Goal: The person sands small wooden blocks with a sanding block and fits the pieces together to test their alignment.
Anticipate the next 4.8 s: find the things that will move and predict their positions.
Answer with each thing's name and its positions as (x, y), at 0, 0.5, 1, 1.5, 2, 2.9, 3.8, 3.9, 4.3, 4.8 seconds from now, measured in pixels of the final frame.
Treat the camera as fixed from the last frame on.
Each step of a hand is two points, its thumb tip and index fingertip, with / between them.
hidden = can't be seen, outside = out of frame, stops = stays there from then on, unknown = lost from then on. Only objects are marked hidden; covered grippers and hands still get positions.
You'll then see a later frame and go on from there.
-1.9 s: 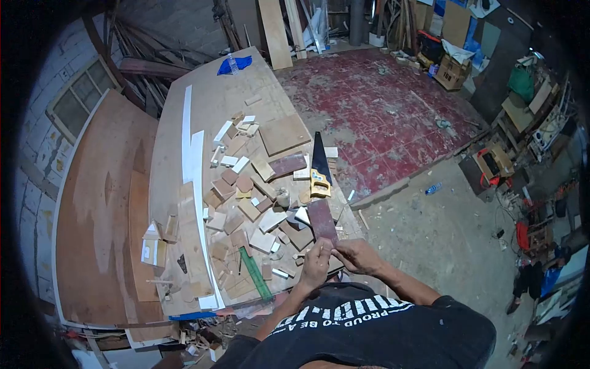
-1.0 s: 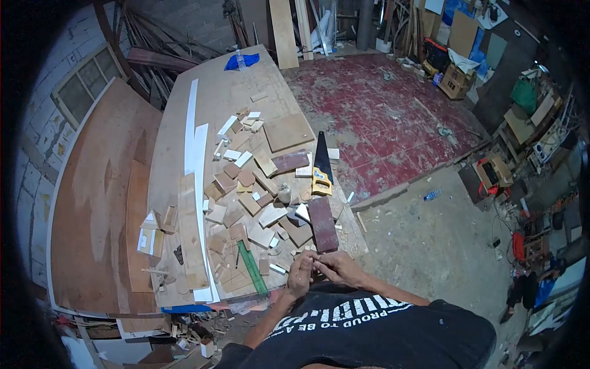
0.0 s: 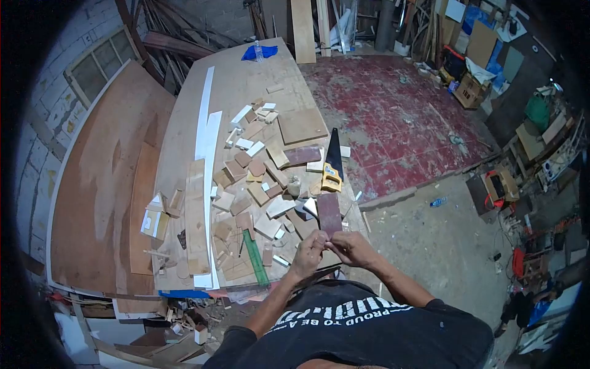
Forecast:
flat plywood block: (325, 244) (319, 242) (315, 259) (312, 255) (308, 249) (322, 200) (318, 197) (318, 200) (315, 203) (309, 206)
left hand: (321, 236)/(327, 241) (309, 230)/(320, 232) (319, 267)/(320, 245) (319, 264)/(310, 239) (314, 261)/(309, 241) (328, 210)/(320, 188) (326, 203)/(317, 182) (336, 208)/(319, 188) (326, 206)/(321, 191) (315, 207)/(306, 188)
right hand: (328, 246)/(334, 247) (326, 243)/(326, 238) (322, 251)/(328, 256) (323, 255)/(331, 258) (321, 251)/(328, 253) (335, 197)/(344, 205) (331, 195)/(327, 191) (331, 200)/(325, 195) (334, 204)/(329, 196) (331, 208)/(329, 202)

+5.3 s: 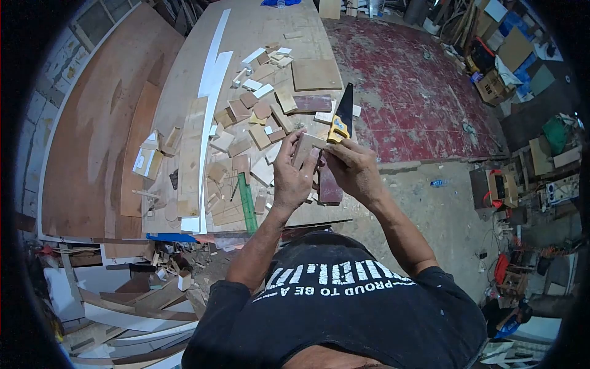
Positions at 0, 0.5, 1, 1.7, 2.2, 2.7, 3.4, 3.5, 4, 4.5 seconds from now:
dark red sanding block: (330, 184) (330, 184) (330, 184) (330, 184) (306, 175) (301, 184) (297, 214) (299, 215) (308, 223) (310, 220)
flat plywood block: (309, 150) (310, 156) (310, 203) (303, 214) stops
left hand: (316, 151)/(306, 131) (311, 159)/(302, 139) (310, 206)/(301, 193) (302, 214)/(298, 207) stops
right hand: (329, 156)/(327, 152) (320, 171)/(323, 164) (317, 212)/(318, 206) (308, 215)/(309, 212) (336, 186)/(347, 183) (335, 200)/(343, 193) (332, 233)/(334, 223) (332, 230)/(334, 222) (340, 235)/(342, 230) (340, 231)/(344, 227)

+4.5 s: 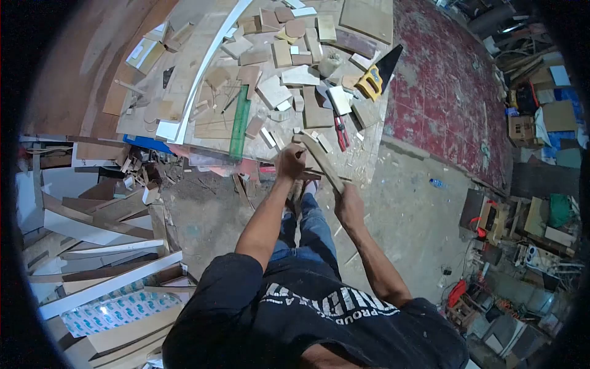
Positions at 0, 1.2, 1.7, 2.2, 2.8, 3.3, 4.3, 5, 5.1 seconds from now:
dark red sanding block: (322, 161) (326, 151) (328, 167) (326, 163) (352, 121) stops
flat plywood block: (301, 154) (301, 154) (303, 154) (302, 153) (303, 158) (310, 141) (270, 161) (213, 158) (174, 153)
left hand: (303, 153)/(301, 148) (304, 161)/(308, 150) (302, 159)/(304, 147) (302, 166)/(306, 153) (309, 160)/(301, 147) (316, 134)/(307, 113) (261, 147)/(275, 155) (197, 146)/(212, 143) (160, 143)/(176, 138)
right hand: (338, 188)/(345, 186) (339, 179)/(348, 168) (336, 188)/(343, 183) (333, 191)/(337, 184) (361, 128)/(355, 131) (323, 138)/(331, 140) (275, 162)/(289, 166) (324, 152)/(327, 155) (364, 145)/(362, 143)

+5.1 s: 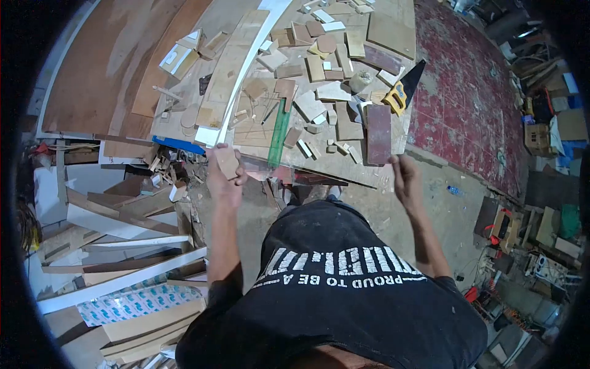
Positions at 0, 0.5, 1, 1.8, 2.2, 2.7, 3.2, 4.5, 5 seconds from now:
flat plywood block: (227, 162) (302, 164) (299, 168) (290, 181) (278, 176) (301, 159) (316, 147) (331, 134) (332, 134)
small narrow wooden block: (313, 149) (313, 149) (313, 149) (313, 149) (312, 145) (316, 159) (325, 153) (340, 141) (341, 143)
left hand: (214, 153)/(228, 149) (311, 161)/(310, 149) (305, 164)/(303, 157) (289, 177)/(286, 168) (275, 169)/(272, 164) (298, 156)/(304, 147) (309, 149)/(321, 131) (341, 150)/(335, 122) (341, 152)/(334, 121)
right hand: (392, 163)/(390, 160) (357, 167)/(354, 162) (356, 159)/(352, 156) (315, 158)/(317, 149) (315, 151)/(320, 147) (318, 169)/(322, 163) (329, 167)/(336, 157) (353, 156)/(351, 148) (353, 154)/(356, 149)

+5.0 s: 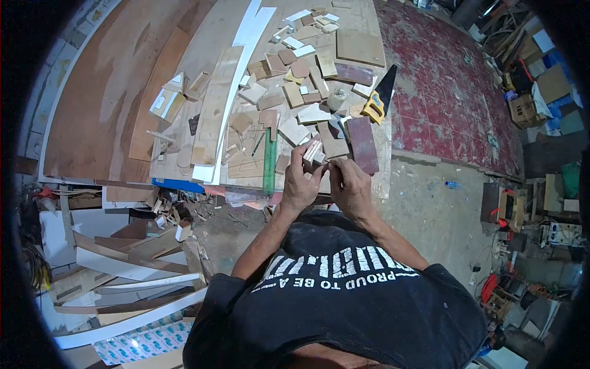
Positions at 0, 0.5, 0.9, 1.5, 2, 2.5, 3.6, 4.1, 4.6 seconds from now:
flat plywood block: (312, 152) (307, 145) (309, 152) (322, 157) (326, 151) (316, 148) (305, 180) (273, 205) (278, 204)
small narrow wooden block: (320, 159) (317, 148) (319, 151) (336, 156) (339, 146) (327, 137) (314, 176) (267, 199) (280, 199)
left hand: (323, 168)/(311, 141) (322, 157)/(309, 131) (321, 166)/(318, 135) (324, 154)/(324, 131) (332, 156)/(324, 128) (319, 151)/(313, 127) (315, 193)/(306, 161) (285, 210)/(281, 191) (286, 209)/(282, 191)
right hand: (333, 167)/(335, 161) (323, 157)/(321, 156) (329, 152)/(331, 149) (340, 153)/(340, 148) (337, 156)/(346, 135) (341, 155)/(350, 134) (329, 175)/(329, 181) (286, 203)/(290, 204) (295, 210)/(300, 198)

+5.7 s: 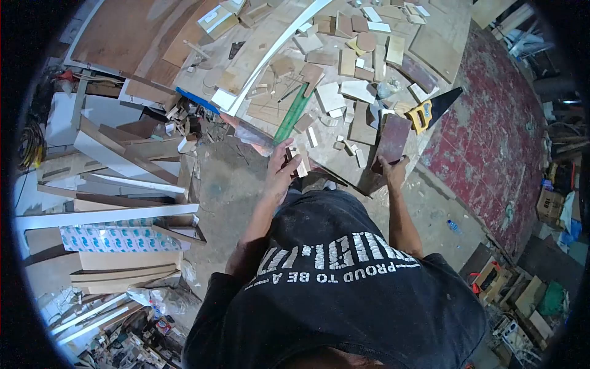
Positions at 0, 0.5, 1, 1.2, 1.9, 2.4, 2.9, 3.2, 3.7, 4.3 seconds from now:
dark red sanding block: (393, 140) (353, 151) (353, 158) (352, 161) (381, 153) (377, 146) (368, 157) (365, 154) (356, 150) (356, 150)
flat plywood block: (296, 162) (315, 142) (317, 144) (318, 145) (310, 138) (306, 132) (301, 128) (281, 126) (291, 123) (289, 122)
small narrow wooden block: (303, 161) (323, 142) (324, 143) (325, 145) (318, 136) (315, 130) (317, 128) (290, 129) (301, 131) (299, 121)
left hand: (301, 160)/(295, 143) (322, 145)/(316, 127) (320, 148)/(318, 129) (320, 148)/(318, 128) (315, 146)/(303, 117) (315, 142)/(311, 124) (306, 138)/(292, 121) (304, 140)/(295, 106) (285, 125)/(301, 105) (269, 111)/(298, 94)
right hand: (382, 156)/(402, 157) (369, 181)/(379, 168) (374, 185)/(377, 174) (377, 183)/(387, 169) (382, 187)/(395, 174) (383, 179)/(395, 165) (374, 169)/(375, 172) (371, 154)/(378, 154) (303, 136)/(309, 121) (288, 139)/(307, 123)

